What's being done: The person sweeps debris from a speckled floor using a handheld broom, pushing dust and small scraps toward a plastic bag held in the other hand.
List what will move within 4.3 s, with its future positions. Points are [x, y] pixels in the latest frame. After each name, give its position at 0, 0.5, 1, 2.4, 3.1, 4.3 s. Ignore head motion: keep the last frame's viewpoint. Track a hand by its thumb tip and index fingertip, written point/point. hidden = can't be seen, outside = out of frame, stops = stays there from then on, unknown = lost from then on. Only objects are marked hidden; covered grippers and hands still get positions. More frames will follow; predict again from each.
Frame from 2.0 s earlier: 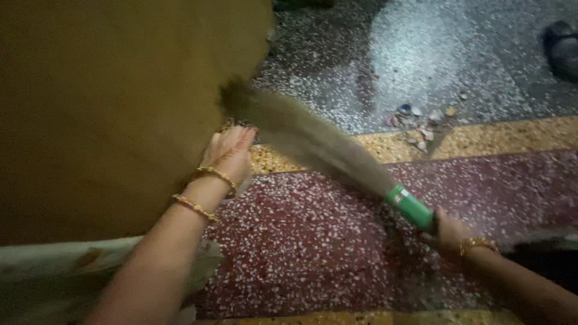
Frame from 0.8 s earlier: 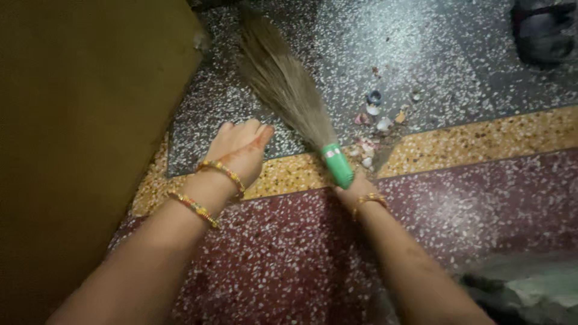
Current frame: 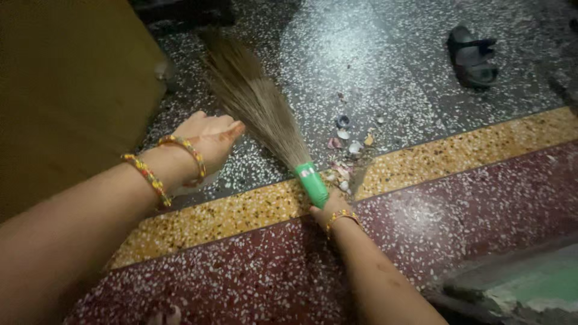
grass broom with green handle: [303, 169] [372, 197] [390, 257] [399, 179] [423, 211] [412, 160]
clear plastic bag: [199, 184] [272, 170] [252, 172] [275, 193] hidden [254, 155]
left hand: [238, 127]/[229, 139] [298, 132]/[296, 136] [274, 126]/[274, 129] [299, 157]/[309, 156] [312, 241]/[309, 219] [315, 186]/[342, 163]
right hand: [311, 208]/[332, 194] [371, 244]/[397, 240] [397, 314]/[420, 303] [383, 217]/[402, 222] [379, 205]/[367, 217] [329, 203]/[328, 207]

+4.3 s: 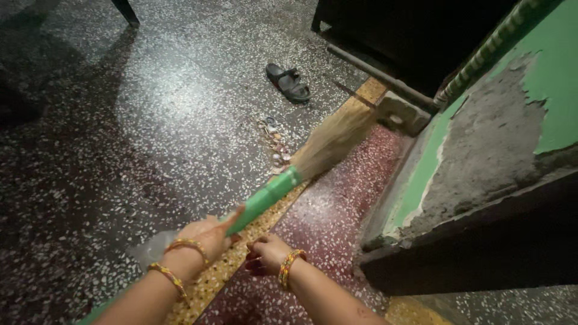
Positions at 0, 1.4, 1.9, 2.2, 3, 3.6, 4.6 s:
grass broom with green handle: [294, 175] [233, 234] [251, 184] [237, 248] [237, 170] [239, 174] [269, 152]
clear plastic bag: [152, 248] [23, 306] [104, 294] outside [73, 283] [83, 260] [152, 228]
left hand: [233, 239]/[245, 205] [140, 295]/[149, 258] [199, 263]/[198, 232] [140, 316]/[157, 281] [171, 240]/[169, 208] [183, 229]/[181, 206] [178, 165]/[186, 159]
right hand: [250, 245]/[252, 249] [235, 271]/[235, 275] [241, 269]/[240, 270] [238, 282]/[236, 280] [244, 254]/[243, 257] [235, 252]/[234, 254] [247, 184]/[252, 189]

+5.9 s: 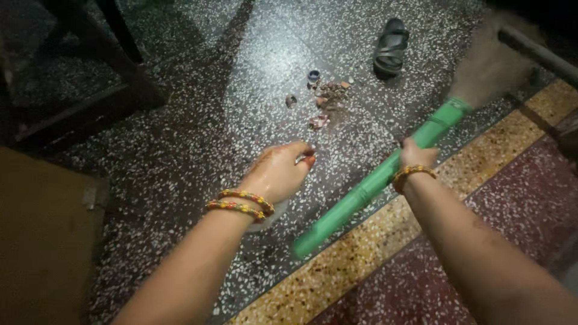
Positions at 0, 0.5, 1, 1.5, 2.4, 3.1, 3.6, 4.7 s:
grass broom with green handle: [457, 107] [448, 109] [396, 98] [423, 108] [347, 145] [326, 192] [303, 277] [311, 193]
clear plastic bag: [269, 217] [297, 194] [295, 199] [286, 212] [267, 253] [253, 267] [249, 250] [254, 235]
left hand: [313, 158]/[312, 151] [340, 141]/[337, 137] [339, 143]/[336, 138] [326, 156]/[324, 150] [289, 189]/[290, 184] [270, 199]/[271, 193] [258, 180]/[262, 176] [264, 168]/[266, 165]
right hand: [406, 139]/[420, 142] [399, 138]/[415, 142] [369, 154]/[381, 150] [420, 162]/[429, 160] [408, 170]/[412, 158] [384, 198]/[370, 185] [349, 250]/[347, 233] [356, 208]/[362, 197]

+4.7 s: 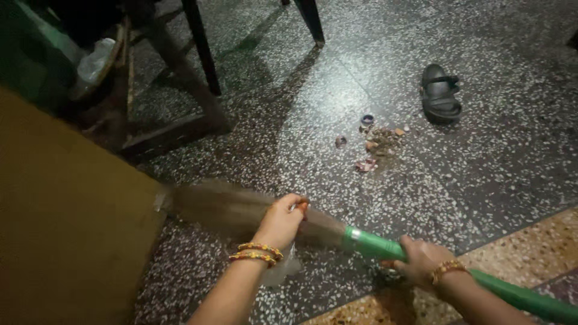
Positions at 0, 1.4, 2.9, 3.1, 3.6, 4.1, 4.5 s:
grass broom with green handle: [349, 237] [418, 171] [443, 205] [465, 166] [510, 246] [520, 130] [378, 196]
clear plastic bag: [282, 269] [340, 180] [299, 161] [293, 159] [303, 159] [285, 154] [287, 155]
left hand: [303, 205]/[306, 202] [387, 139]/[387, 138] [329, 120]/[334, 121] [326, 118]/[333, 120] [337, 114]/[342, 117] [317, 113]/[326, 113] [323, 110]/[328, 112]
right hand: [394, 265]/[405, 254] [434, 208]/[453, 214] [461, 244]/[487, 261] [487, 208]/[514, 222] outside [565, 179]/outside [431, 219]/[456, 215]

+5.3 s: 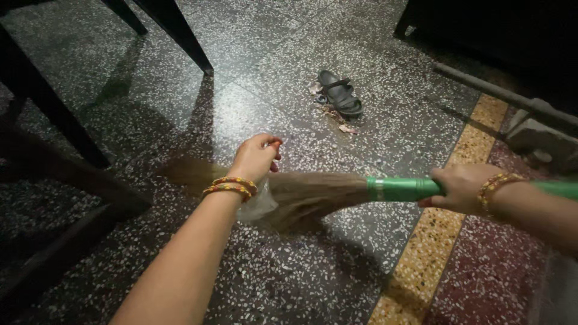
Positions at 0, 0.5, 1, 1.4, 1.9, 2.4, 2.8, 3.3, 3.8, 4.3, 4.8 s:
grass broom with green handle: [373, 189] [405, 139] [523, 154] [460, 121] outside [461, 115] [423, 122] [397, 162] [422, 168] [402, 140] [432, 147]
clear plastic bag: [257, 205] [258, 204] [274, 204] [281, 205] [338, 174] [354, 197] [339, 240] [269, 220] [277, 228] [293, 227] [310, 225]
left hand: [276, 145]/[280, 145] [283, 149]/[284, 148] [299, 148]/[302, 146] [308, 148]/[311, 149] [374, 115]/[375, 113] [396, 147]/[399, 145] [404, 214]/[382, 194] [325, 230]/[336, 195] [333, 240]/[346, 204] [349, 231]/[349, 192] [348, 227]/[334, 217]
right hand: [423, 207]/[437, 198] [451, 161]/[461, 152] [551, 174]/[564, 170] [519, 146]/[534, 141] [552, 148]/outside [468, 139]/[481, 157] [390, 147]/[396, 152] [346, 186]/[346, 195] [362, 200]/[377, 206] [358, 177]/[362, 179] [377, 173]/[389, 173]

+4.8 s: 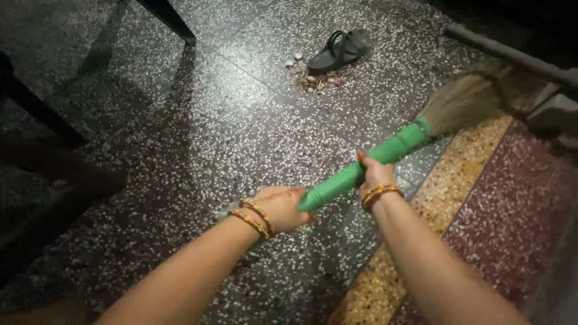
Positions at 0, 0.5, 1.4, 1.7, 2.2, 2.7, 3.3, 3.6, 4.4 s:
grass broom with green handle: [422, 128] [465, 114] [397, 80] [375, 88] [371, 102] [363, 97] [338, 88] [366, 83] [333, 72]
clear plastic bag: [272, 214] [289, 214] [322, 185] [319, 183] [302, 173] [287, 164] [265, 162] [255, 158] [230, 117]
left hand: [313, 217]/[302, 205] [331, 162]/[320, 160] [372, 123]/[358, 124] [379, 116]/[361, 117] [369, 102]/[354, 103] [323, 113]/[319, 111] [288, 106]/[287, 104] [274, 99]/[274, 98] [230, 43]/[233, 46]
right hand: [362, 156]/[377, 155] [385, 155]/[402, 158] [358, 157]/[372, 152] [349, 170]/[363, 163] [369, 194]/[375, 183] [378, 202]/[394, 184] [348, 183]/[363, 167] [348, 181]/[365, 171] [313, 153]/[343, 139]

